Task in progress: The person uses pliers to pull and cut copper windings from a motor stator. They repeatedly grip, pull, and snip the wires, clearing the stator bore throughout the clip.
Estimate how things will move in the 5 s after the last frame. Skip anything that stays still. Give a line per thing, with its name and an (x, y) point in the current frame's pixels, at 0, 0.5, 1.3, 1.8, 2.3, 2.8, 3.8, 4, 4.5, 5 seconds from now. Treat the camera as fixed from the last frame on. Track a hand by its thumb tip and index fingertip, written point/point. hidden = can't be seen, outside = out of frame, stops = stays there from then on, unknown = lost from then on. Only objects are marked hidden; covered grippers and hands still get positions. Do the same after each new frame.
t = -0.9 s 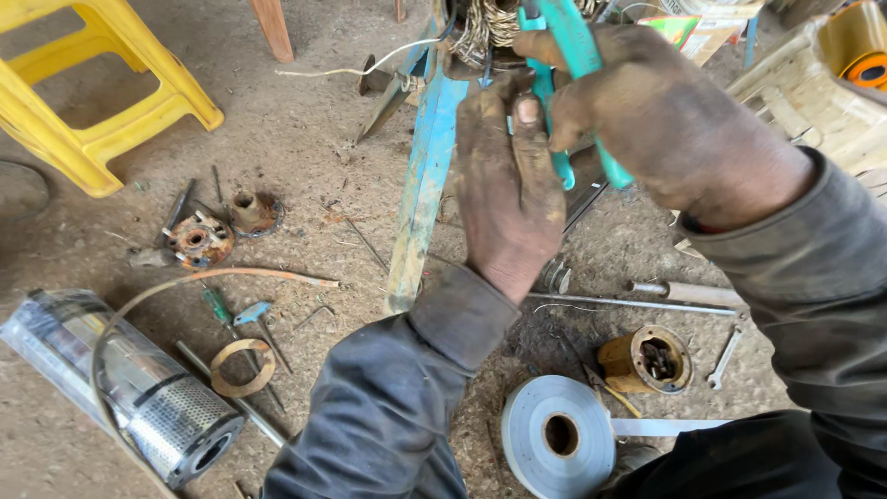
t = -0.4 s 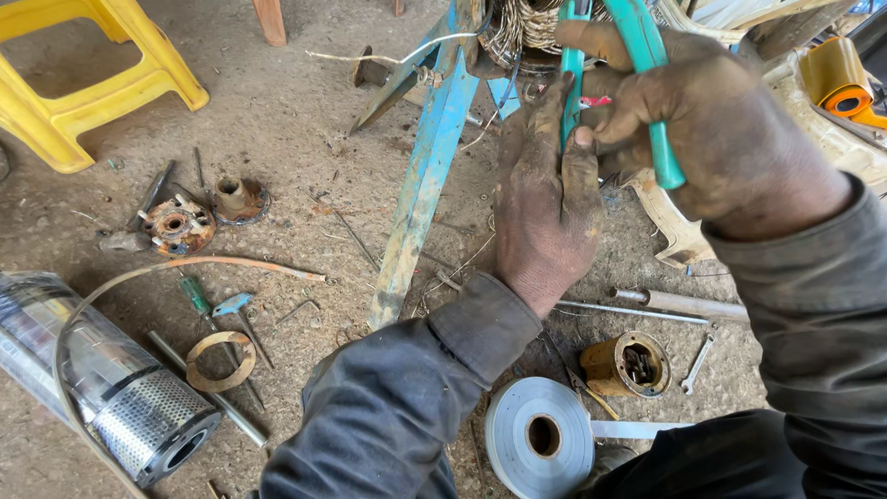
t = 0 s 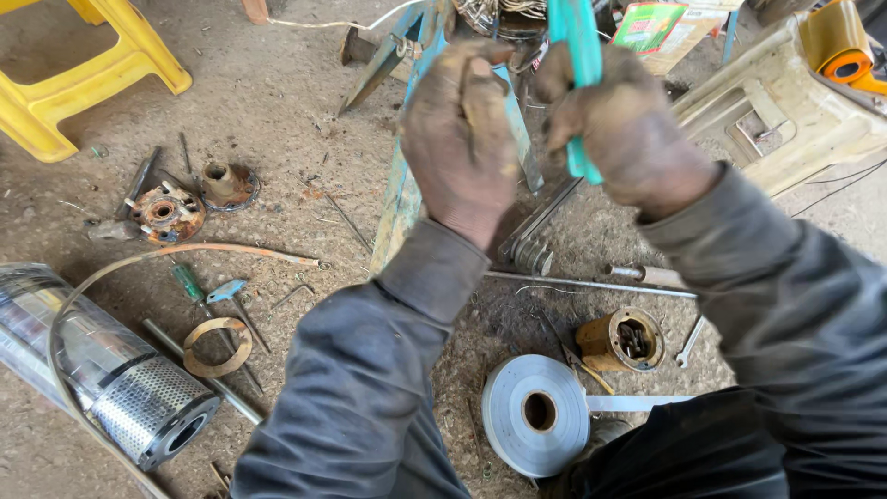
teal-handled cutting pliers: (572, 35) (576, 52) (566, 41) (579, 47) (567, 73) (595, 254) outside outside outside (573, 44)
motor stator with copper windings: (510, 11) outside outside outside outside outside outside stops
left hand: (481, 64)/(505, 50) (521, 26)/outside outside outside outside outside (504, 112)/outside (502, 120)/outside (500, 93)/outside (534, 61)/outside
right hand: (554, 117)/(549, 100) (562, 165)/(561, 144) (563, 132)/(562, 102) (591, 166)/(553, 126) (555, 183)/(569, 157) (605, 331)/(604, 310) (597, 101)/(558, 68) (588, 93)/(551, 47) (586, 95)/(571, 50) (563, 148)/(562, 108)

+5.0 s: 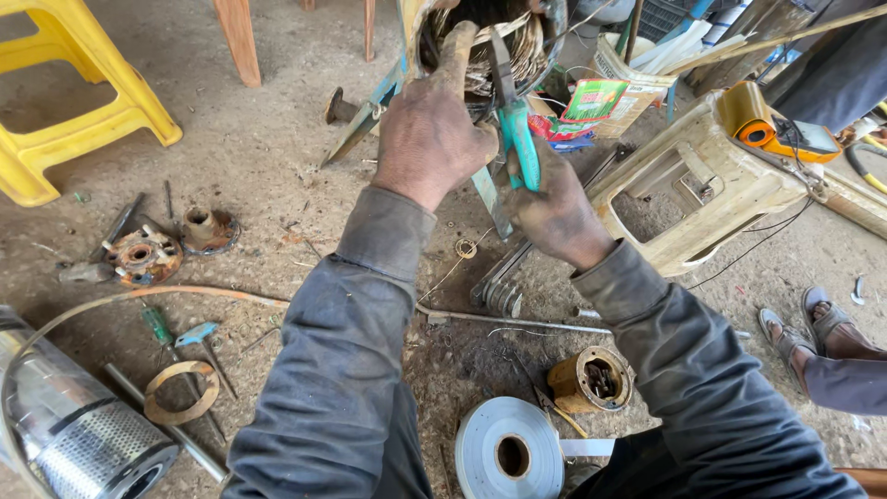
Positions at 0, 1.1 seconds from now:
left hand: (482, 126)/(463, 16) (484, 128)/(472, 47)
right hand: (509, 196)/(506, 163) (517, 183)/(487, 144)

